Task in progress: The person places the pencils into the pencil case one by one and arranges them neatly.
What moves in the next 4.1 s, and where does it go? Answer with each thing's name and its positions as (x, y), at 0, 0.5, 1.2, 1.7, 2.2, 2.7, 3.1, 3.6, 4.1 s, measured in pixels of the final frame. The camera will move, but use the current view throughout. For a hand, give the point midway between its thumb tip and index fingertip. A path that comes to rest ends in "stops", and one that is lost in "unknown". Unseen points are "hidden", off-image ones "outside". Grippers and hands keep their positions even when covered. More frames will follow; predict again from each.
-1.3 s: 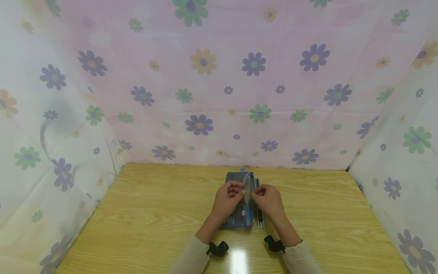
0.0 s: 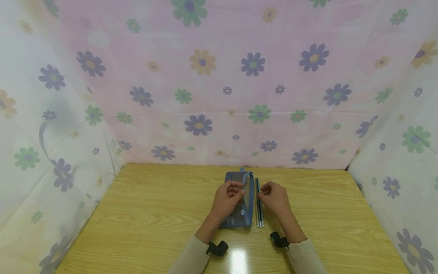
right hand: (256, 193) (258, 195) (258, 197) (260, 202) (260, 203) (259, 203) (259, 202) (259, 202) (256, 199)

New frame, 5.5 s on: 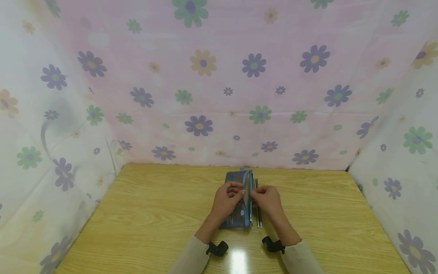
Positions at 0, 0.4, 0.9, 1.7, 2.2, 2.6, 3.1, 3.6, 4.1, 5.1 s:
right hand: (248, 194) (246, 195) (246, 194) (254, 192) (256, 195) (256, 197) (257, 202) stops

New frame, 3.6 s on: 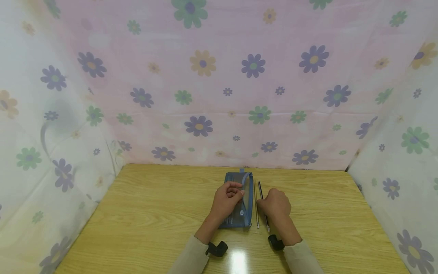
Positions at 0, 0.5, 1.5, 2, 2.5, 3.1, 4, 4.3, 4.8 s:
dark blue pencil: (264, 206) (265, 207) (262, 202) (259, 199) (254, 198) (250, 198) hidden hidden hidden
right hand: (260, 204) (260, 204) (256, 204) (252, 198) (249, 196) (246, 194) (246, 194) (248, 194) (251, 195)

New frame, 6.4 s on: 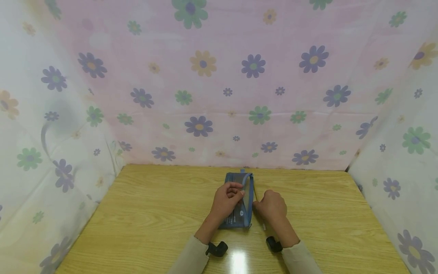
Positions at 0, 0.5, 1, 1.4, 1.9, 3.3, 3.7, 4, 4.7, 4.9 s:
yellow pencil: (259, 206) (260, 205) (261, 205) (262, 205) (260, 203) (249, 200) (247, 200) (245, 201) hidden hidden
right hand: (255, 206) (255, 205) (257, 206) (258, 206) (255, 206) (245, 199) (243, 199) (244, 199) (254, 196) (254, 196)

